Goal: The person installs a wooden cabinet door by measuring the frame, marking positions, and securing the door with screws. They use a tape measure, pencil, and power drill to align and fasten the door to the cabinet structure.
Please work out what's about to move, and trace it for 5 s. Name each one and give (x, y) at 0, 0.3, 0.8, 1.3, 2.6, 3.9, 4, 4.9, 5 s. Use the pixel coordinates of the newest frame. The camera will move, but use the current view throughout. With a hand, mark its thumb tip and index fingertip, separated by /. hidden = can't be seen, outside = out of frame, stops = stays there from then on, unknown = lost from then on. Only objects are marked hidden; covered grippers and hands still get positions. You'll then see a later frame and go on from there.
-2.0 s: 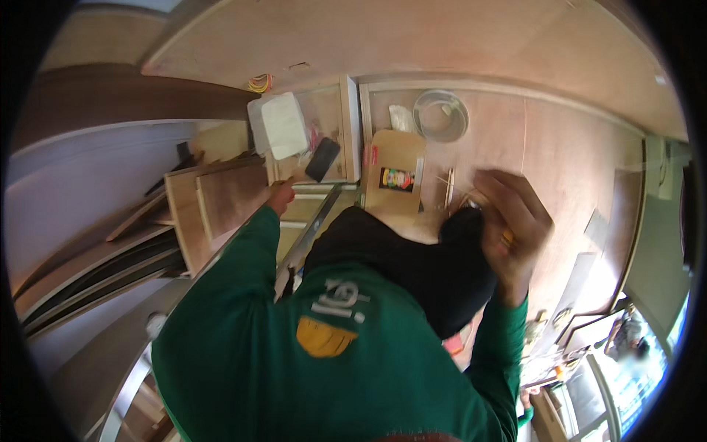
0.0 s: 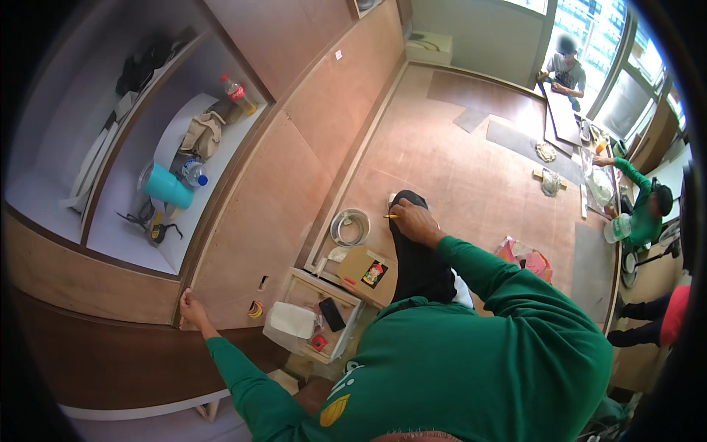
left hand: (187, 290)/(189, 291) (186, 290)/(187, 292) (190, 291)/(189, 293) (189, 293)/(188, 293) (193, 289)/(193, 291) (190, 293)/(192, 293) (190, 295)/(191, 295) (194, 297)/(191, 297) (193, 304)/(190, 304)
right hand: (397, 218)/(400, 217) (397, 216)/(399, 216) (398, 216)/(398, 214) (396, 214)/(396, 211) (392, 209)/(392, 206) (389, 216)/(389, 213) (389, 215)/(389, 211) (384, 216)/(383, 213) (383, 213)/(381, 210)

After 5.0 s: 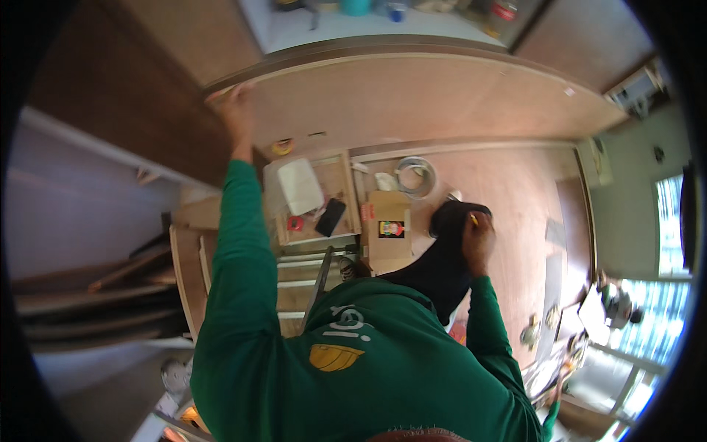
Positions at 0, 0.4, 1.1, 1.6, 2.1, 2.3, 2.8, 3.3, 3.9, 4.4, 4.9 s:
yellow pencil: (474, 220) (481, 218) (241, 103) (246, 80) (270, 104) (275, 98) (263, 91) (257, 92) (224, 92) (224, 81) (277, 99)
left hand: (246, 88)/(242, 84) (239, 91)/(237, 92) (223, 98)/(228, 96) (226, 117)/(232, 118) (225, 131)/(231, 130) (223, 132)/(228, 131) (240, 122)/(246, 118) (240, 108)/(246, 104) (234, 110)/(242, 105) (210, 94)/(211, 96) (208, 99)/(208, 99)
right hand: (472, 218)/(473, 215) (476, 214)/(478, 212) (246, 108)/(240, 94) (240, 90)/(244, 85) (263, 111)/(269, 108) (269, 107)/(274, 102) (256, 100)/(264, 96) (253, 100)/(258, 95) (226, 96)/(228, 90) (221, 89)/(224, 86) (268, 107)/(268, 95)

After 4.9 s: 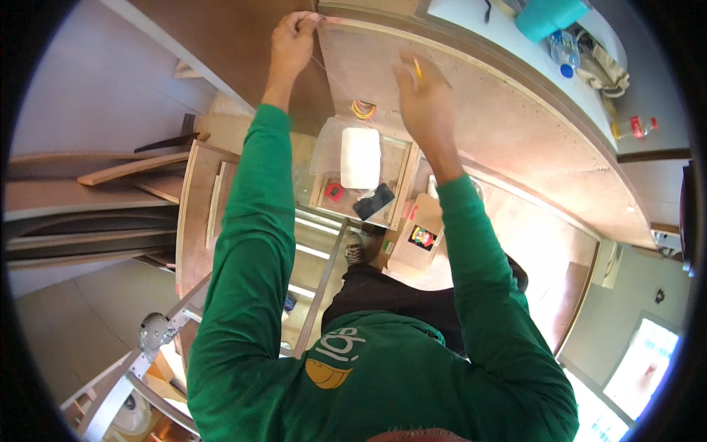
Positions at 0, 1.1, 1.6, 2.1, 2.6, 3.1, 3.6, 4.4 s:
yellow pencil: (418, 70) (444, 216) hidden hidden hidden hidden hidden hidden
red tape measure: (334, 191) (334, 191) (334, 191) (334, 191) (327, 198) (318, 206) (344, 123) (341, 126)
thin white string: hidden (315, 83) (310, 83) (305, 82) (305, 64) (305, 38) hidden hidden
left hand: (315, 16)/(313, 17) (301, 14)/(298, 12) unknown
right hand: (403, 72)/(408, 58) (441, 221)/(445, 225) (429, 237)/(428, 241) (455, 228)/(457, 230) (327, 205)/(324, 194) (319, 206)/(317, 201) (352, 69)/(324, 108) (321, 109)/(320, 115)

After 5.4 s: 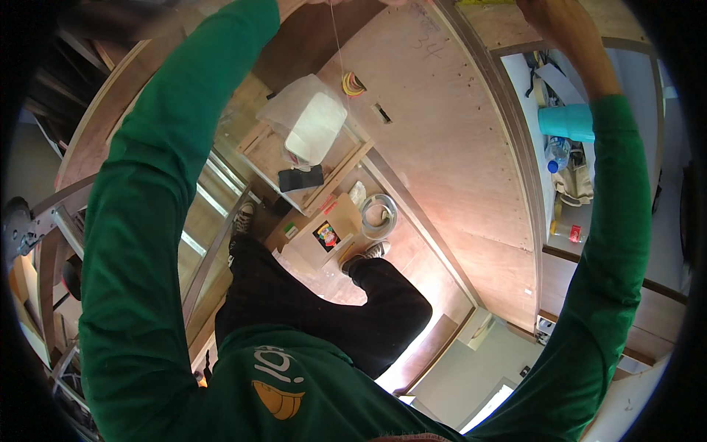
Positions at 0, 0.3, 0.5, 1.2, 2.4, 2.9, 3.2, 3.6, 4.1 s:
thin white string: (337, 39) (346, 32) (362, 35) hidden (375, 28) (367, 34) (379, 50) (376, 57) hidden
right hand: outside/(540, 5) outside outside outside unknown

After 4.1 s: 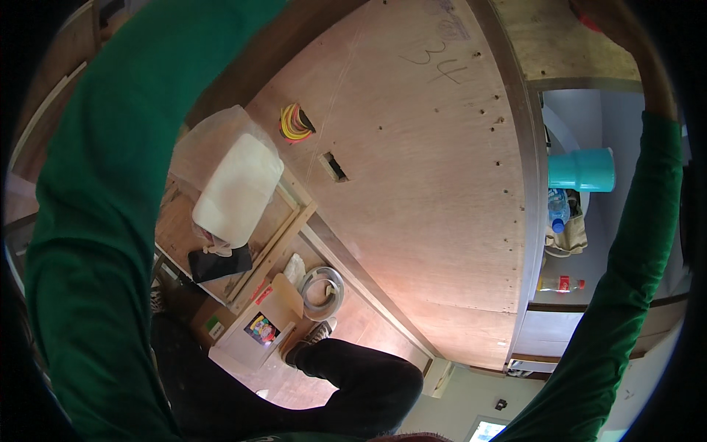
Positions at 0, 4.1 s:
red tape measure: (589, 22) (275, 363)
right hand: outside (295, 337)/(292, 338)

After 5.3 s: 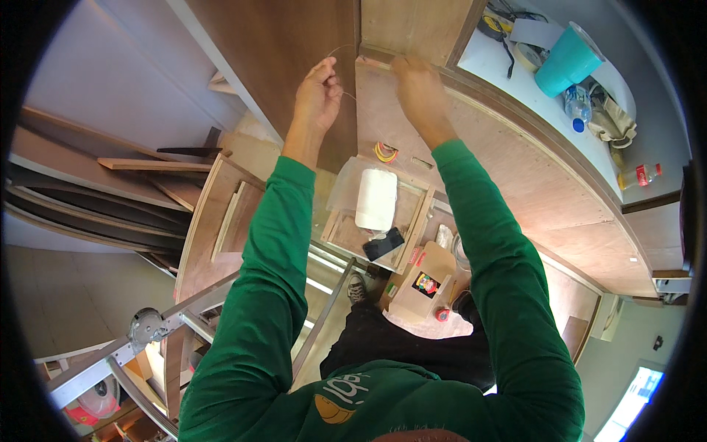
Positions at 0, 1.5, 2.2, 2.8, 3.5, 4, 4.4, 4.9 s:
thin white string: (341, 48) (374, 65) (386, 62) (383, 79) (385, 95) (387, 90) (391, 90) (394, 94)
left hand: (327, 61)/(332, 59) (367, 70)/(376, 77) (362, 64)/(371, 69) (374, 86)/(378, 81) (376, 90)/(377, 90) (386, 93)/(386, 88) (380, 90)/(387, 89) (389, 95)/(392, 99)
right hand: (401, 73)/(397, 69) (386, 73)/(387, 69) (408, 59)/(409, 60) (393, 77)/(393, 76) (397, 98)/(391, 95) (397, 89)/(394, 87) (401, 89)/(399, 85) (403, 89)/(401, 86)

